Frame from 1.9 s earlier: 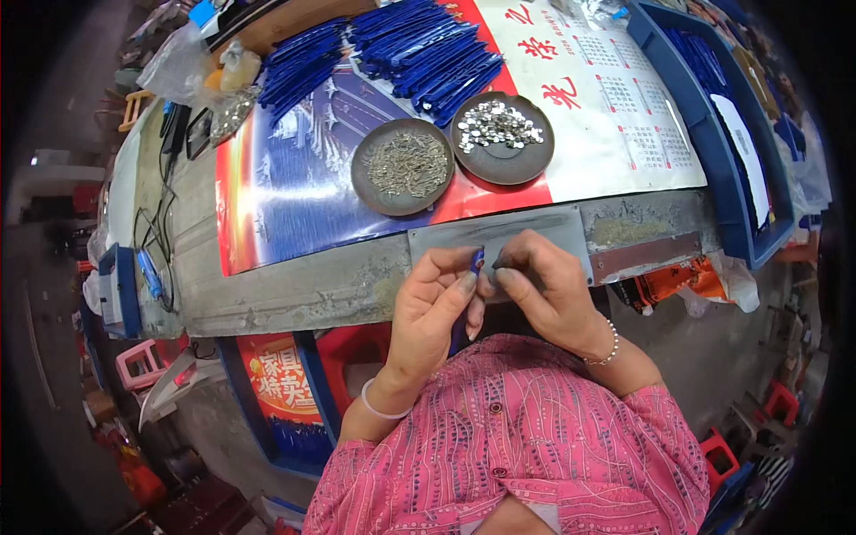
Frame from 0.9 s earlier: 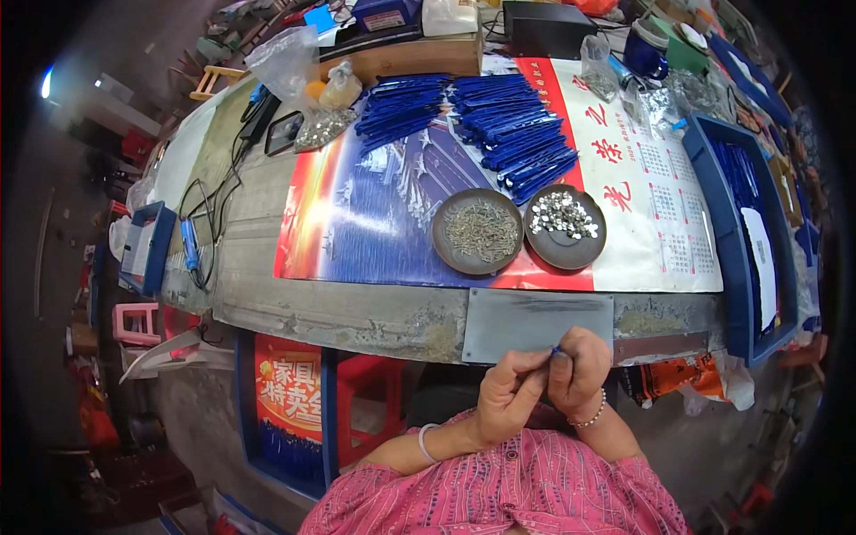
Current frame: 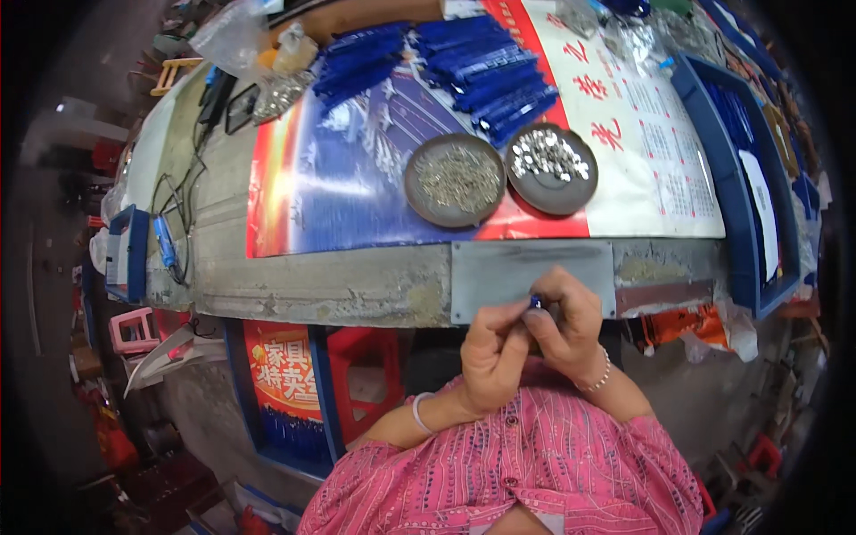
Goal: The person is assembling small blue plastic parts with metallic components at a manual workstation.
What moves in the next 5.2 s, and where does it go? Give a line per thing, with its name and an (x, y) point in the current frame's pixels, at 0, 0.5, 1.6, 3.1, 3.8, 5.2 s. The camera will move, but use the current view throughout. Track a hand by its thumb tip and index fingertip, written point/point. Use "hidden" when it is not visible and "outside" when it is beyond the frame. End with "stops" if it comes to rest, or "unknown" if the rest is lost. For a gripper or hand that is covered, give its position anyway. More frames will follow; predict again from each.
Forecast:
long blue plastic part: (535, 304) (526, 304) (532, 323) (521, 315) (520, 314) (501, 326)
left hand: (523, 331)/(524, 304) (519, 330)/(511, 300) (522, 348)/(517, 328) (512, 341)/(506, 316) (504, 338)/(501, 317) (491, 347)/(488, 327)
right hand: (526, 299)/(539, 298) (524, 310)/(536, 302) (540, 306)/(537, 306) (531, 311)/(526, 312) (517, 318)/(522, 312) (493, 330)/(503, 324)

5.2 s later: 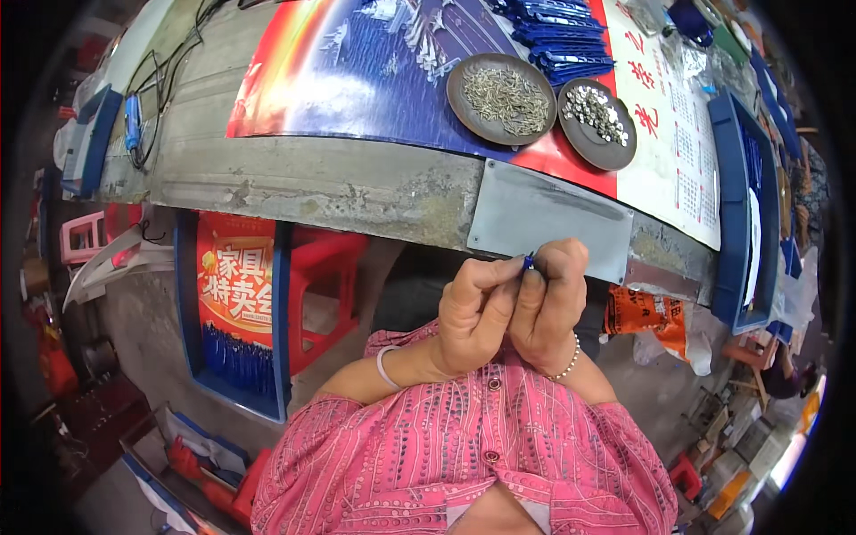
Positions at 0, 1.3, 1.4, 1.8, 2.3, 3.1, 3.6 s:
long blue plastic part: (528, 262) (231, 361) (220, 353) hidden hidden hidden hidden
long blue plastic part: hidden hidden hidden hidden hidden (398, 5) (420, 228)
left hand: (510, 284)/(514, 260) (235, 360)/(232, 355) (225, 354)/(221, 348) (335, 109)/(346, 92) (428, 5)/outside (399, 15)/(395, 8) (419, 238)/(423, 220)
right hand: (519, 265)/(532, 261) (480, 286)/(478, 262) (506, 274)/(505, 254) (606, 238)/(604, 234) (607, 234)/(610, 233) (599, 232)/(604, 230) (524, 116)/(522, 107)

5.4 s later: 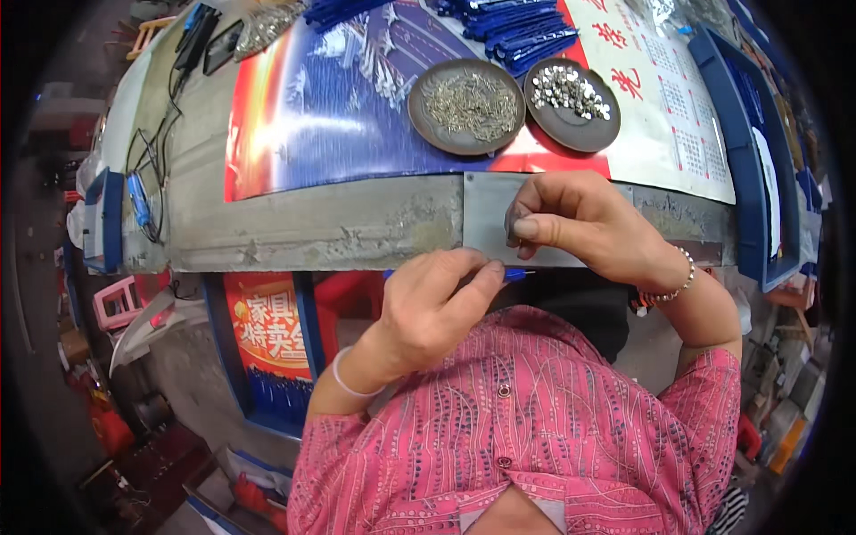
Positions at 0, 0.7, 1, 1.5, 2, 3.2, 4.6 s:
long blue plastic part: (506, 274) (501, 275) (498, 282) (509, 253) (508, 263) (513, 267) (519, 279)
small metal pin: (514, 241) (506, 266) hidden hidden hidden (531, 264) hidden
left hand: (487, 284)/(493, 271) (488, 295)/(494, 272) (489, 304)/(494, 287) (493, 262)/(505, 241) (497, 271)/(504, 255) (499, 274)/(506, 257) (506, 286)/(518, 269)
right hand: (518, 227)/(523, 232) (518, 268)/(531, 253) (525, 301)/(534, 280) (528, 284)/(535, 252) (605, 144)/(602, 127) (557, 269)/(562, 253) (592, 211)/(595, 199)

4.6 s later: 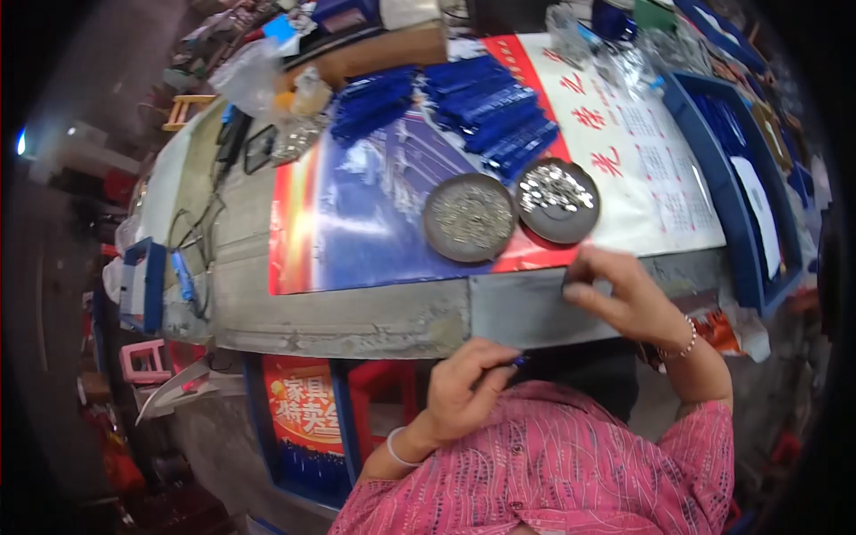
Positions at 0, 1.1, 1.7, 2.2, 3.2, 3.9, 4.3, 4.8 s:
long blue plastic part: (516, 361) (504, 345) (508, 347) (506, 346) (530, 346) (528, 342) (546, 350) (520, 342)
left hand: (506, 368)/(514, 353) (500, 357)/(504, 342) (506, 358)/(509, 343) (504, 357)/(507, 340) (522, 365)/(518, 343) (526, 365)/(524, 341) (535, 369)/(540, 348) (514, 367)/(506, 351)
right hand: (575, 296)/(578, 285) (571, 226)/(568, 223) (553, 246)/(562, 234) (557, 287)/(562, 275) (534, 353)/(537, 337) (512, 349)/(537, 344) (567, 310)/(596, 279) (523, 338)/(556, 289)

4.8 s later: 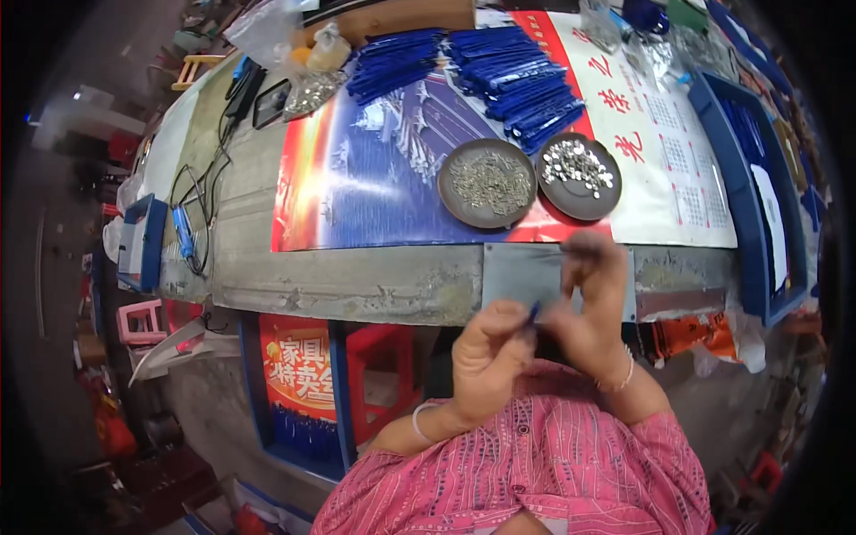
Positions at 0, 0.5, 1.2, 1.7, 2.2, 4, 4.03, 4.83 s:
long blue plastic part: (532, 314) (539, 306) (557, 294) (600, 261) (542, 258) (566, 292) stops
left hand: (524, 339)/(518, 322) (531, 339)/(522, 325) (545, 302)/(550, 281) (583, 263)/(595, 257) (523, 274)/(547, 261) (551, 325)/(556, 294) (553, 325)/(557, 292) (549, 325)/(549, 294)
right hand: (536, 310)/(576, 262) (538, 316)/(560, 324) (644, 277)/(645, 281) (636, 288)/(639, 287) (635, 289)/(640, 289) (568, 285)/(571, 286) (567, 283)/(571, 281) (549, 304)/(566, 297)

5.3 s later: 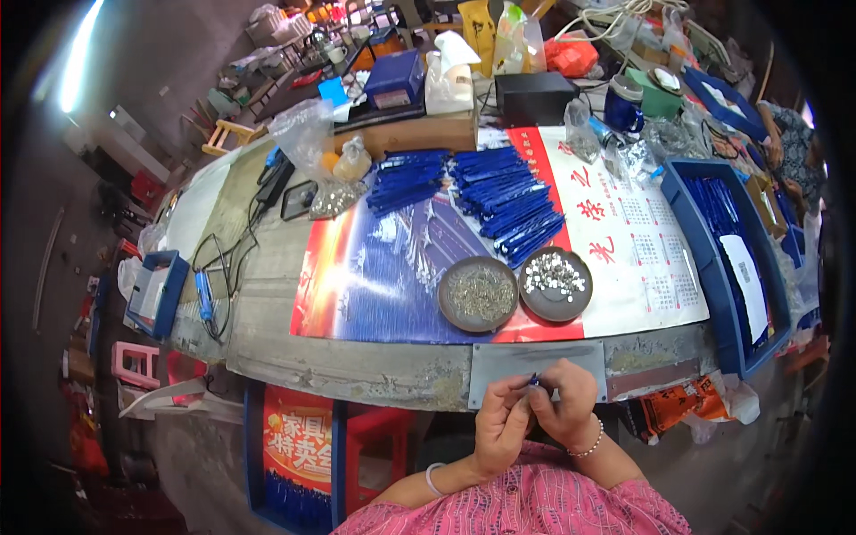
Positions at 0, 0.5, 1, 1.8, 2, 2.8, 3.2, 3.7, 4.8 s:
long blue plastic part: (534, 381) (534, 383) (525, 392) (522, 390) (522, 389) (519, 385) (365, 450) (272, 471) hidden
left hand: (525, 403)/(521, 379) (522, 403)/(517, 380) (521, 410)/(515, 386) (513, 412)/(510, 396) (513, 411)/(511, 396) (512, 408)/(513, 388) (498, 410)/(495, 388) (274, 473)/(271, 470) (376, 497)/(377, 478)
right hand: (529, 387)/(541, 381) (522, 389)/(544, 372) (536, 388)/(539, 376) (520, 394)/(530, 386) (520, 392)/(529, 385) (527, 385)/(528, 381) (531, 365)/(521, 367) (465, 402)/(464, 400) (497, 458)/(505, 443)

